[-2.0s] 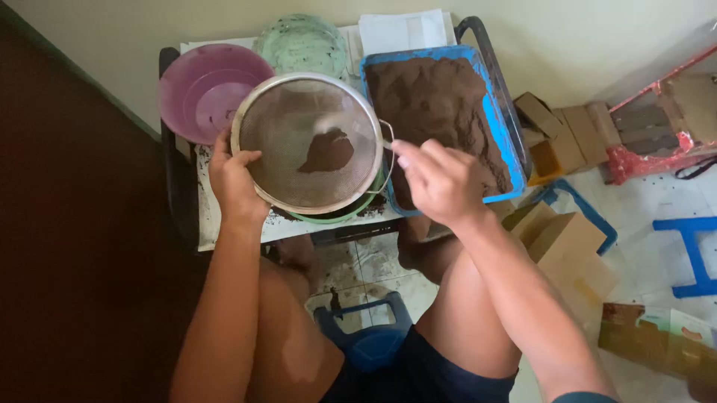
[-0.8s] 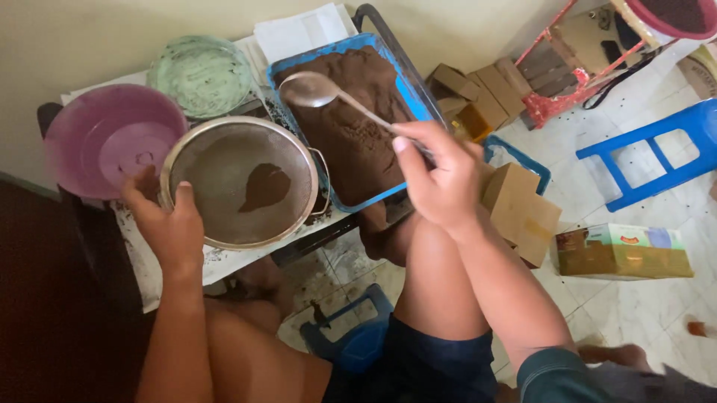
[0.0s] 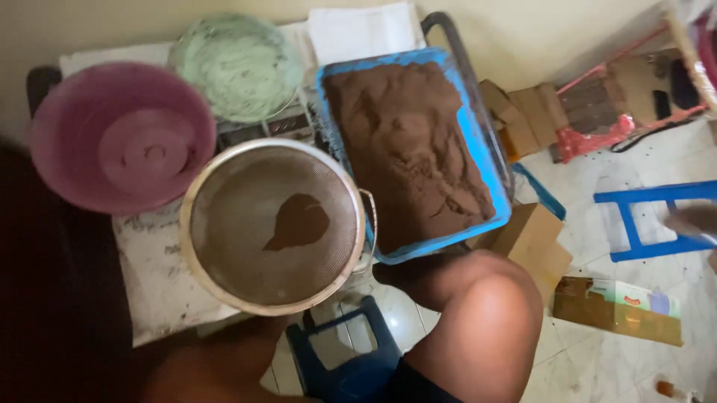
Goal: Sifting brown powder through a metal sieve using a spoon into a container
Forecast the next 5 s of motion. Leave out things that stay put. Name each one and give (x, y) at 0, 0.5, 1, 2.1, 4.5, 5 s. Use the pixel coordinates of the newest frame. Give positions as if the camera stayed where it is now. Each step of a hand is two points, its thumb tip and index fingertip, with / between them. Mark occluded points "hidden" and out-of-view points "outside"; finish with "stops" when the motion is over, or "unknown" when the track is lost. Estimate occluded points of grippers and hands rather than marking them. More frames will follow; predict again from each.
large oval metal spoon: (569, 189) (634, 186) (653, 203) (470, 152) (510, 147) (577, 188)

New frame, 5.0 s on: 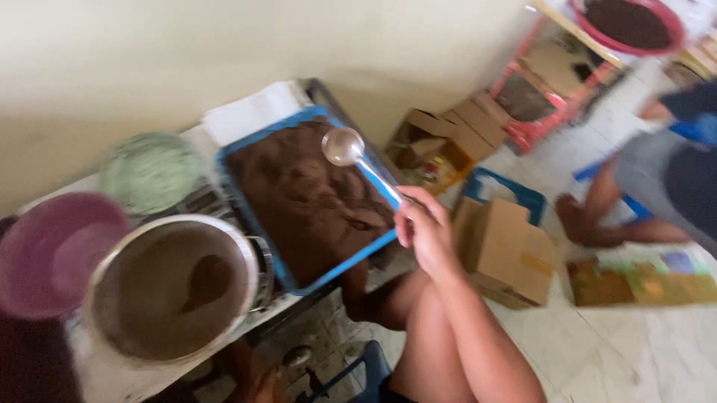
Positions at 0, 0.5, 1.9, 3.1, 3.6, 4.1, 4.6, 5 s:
round metal mesh sieve: (171, 289) (171, 289) (171, 289) (166, 307) (164, 309) (167, 306) (166, 298) (158, 300)
large oval metal spoon: (372, 175) (506, 149) hidden hidden hidden hidden hidden hidden
small round metal ladle spoon: (287, 367) (388, 259) (209, 249) (147, 340) (144, 331) (153, 316) (155, 309) (167, 379)
left hand: (294, 376)/(283, 365) (395, 266)/(398, 277) (34, 356)/(17, 347) (75, 350)/(85, 343) (69, 353)/(82, 347) (75, 346)/(87, 342) (75, 346)/(82, 333) (70, 357)/(75, 344)
right hand: (402, 202)/(395, 192) (502, 202)/(510, 183) (243, 231)/(226, 233) (179, 348)/(164, 350) (177, 345)/(157, 349) (176, 319)/(161, 323) (185, 317)/(175, 316) (187, 377)/(176, 376)

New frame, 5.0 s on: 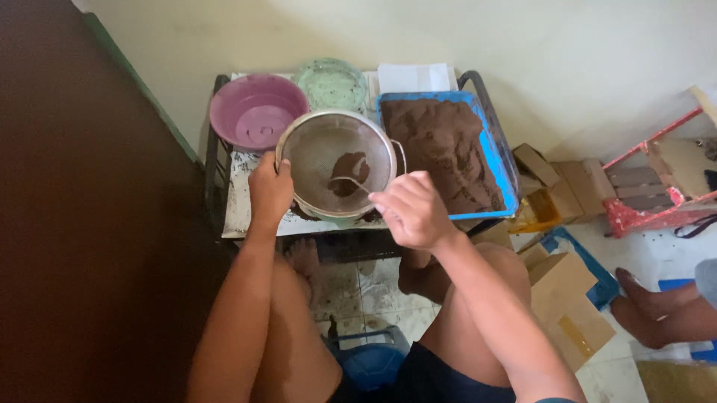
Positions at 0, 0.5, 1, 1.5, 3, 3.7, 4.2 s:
round metal mesh sieve: (336, 163) (337, 162) (332, 164) (330, 148) (347, 155) (338, 155) (341, 155)
small round metal ladle spoon: (367, 191) (367, 182) (379, 146) (373, 113) (385, 149) (390, 152) (379, 145)
left hand: (281, 161)/(280, 158) (284, 159)/(285, 161) (274, 161)/(276, 162) (277, 142)/(275, 143) (293, 140)/(297, 134) (282, 143)/(287, 140) (286, 139)/(288, 134)
right hand: (380, 198)/(372, 194) (377, 194)/(368, 188) (392, 175)/(382, 164) (399, 128)/(390, 125) (406, 163)/(395, 162) (413, 172)/(403, 167) (392, 157)/(386, 156)

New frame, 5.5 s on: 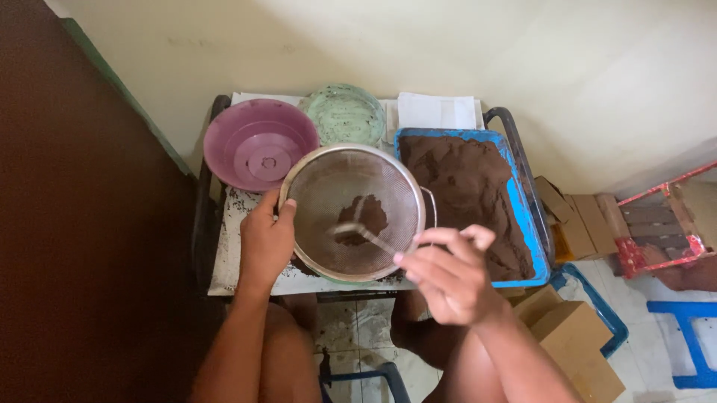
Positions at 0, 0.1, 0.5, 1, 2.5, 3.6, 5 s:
small round metal ladle spoon: (383, 245) (382, 236) (383, 241) (393, 232) (418, 218) (415, 214) (425, 210)
right hand: (408, 268)/(395, 260) (404, 263)/(391, 256) (408, 260)/(395, 254) (420, 259)/(408, 250) (440, 235)/(428, 228) (437, 240)/(427, 231) (445, 239)/(435, 228)

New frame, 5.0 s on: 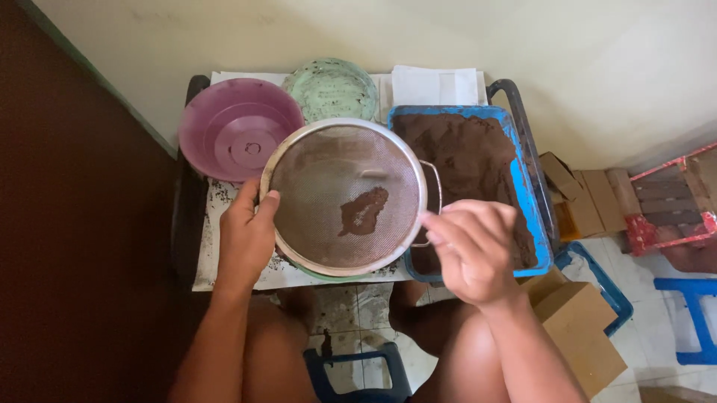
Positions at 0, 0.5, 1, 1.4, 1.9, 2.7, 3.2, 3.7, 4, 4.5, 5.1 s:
round metal mesh sieve: (344, 196) (337, 197) (336, 192) (329, 190) (336, 190) (338, 182) (334, 192) (332, 198) (335, 201) (338, 198) (339, 186)
small round metal ladle spoon: (412, 204) (417, 202) (387, 232) (369, 232) (375, 227) (385, 231) (366, 241) (368, 211) (388, 217) (358, 240) (378, 239)
left hand: (270, 193)/(277, 179) (268, 191)/(271, 179) (259, 190)/(266, 186) (254, 191)/(261, 184) (260, 191)/(266, 188) (267, 189)/(273, 186) (262, 198)/(270, 190) (261, 200)/(264, 190) (263, 200)/(271, 194) (268, 199)/(272, 191) (266, 191)/(273, 187)
right hand: (433, 236)/(423, 224) (441, 235)/(431, 222) (415, 253)/(403, 243) (400, 254)/(388, 248) (402, 237)/(385, 232) (419, 249)/(406, 241) (395, 257)/(383, 251) (394, 241)/(383, 234) (409, 236)/(399, 231) (391, 266)/(381, 259) (413, 241)/(400, 239)

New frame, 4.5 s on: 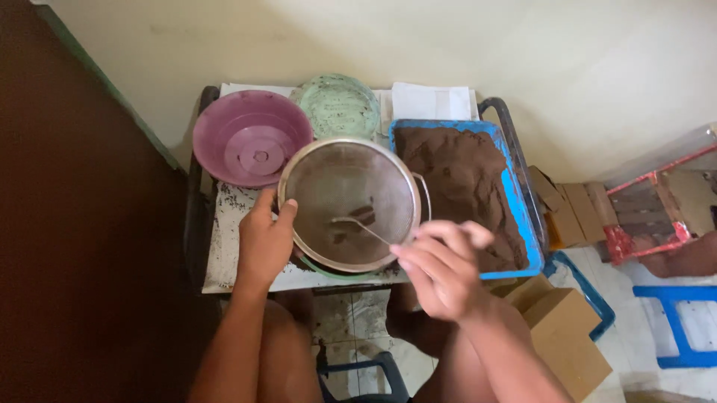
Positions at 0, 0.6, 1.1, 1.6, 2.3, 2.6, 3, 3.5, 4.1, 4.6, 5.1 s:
round metal mesh sieve: (350, 205) (349, 194) (344, 204) (352, 200) (349, 196) (349, 197) (347, 192) (354, 202) (354, 203) (334, 202) (329, 197)
small round metal ladle spoon: (379, 237) (395, 238) (388, 244) (386, 236) (397, 234) (395, 229) (393, 219) (406, 230) (418, 228) (539, 208) (523, 155)
right hand: (409, 260)/(399, 255) (427, 239)/(415, 238) (413, 255)/(403, 253) (407, 258)/(397, 255) (415, 254)/(409, 253) (415, 252)/(407, 246) (419, 253)/(409, 244) (423, 245)/(417, 246) (446, 243)/(434, 245) (599, 214)/(566, 208) (553, 137)/(539, 145)

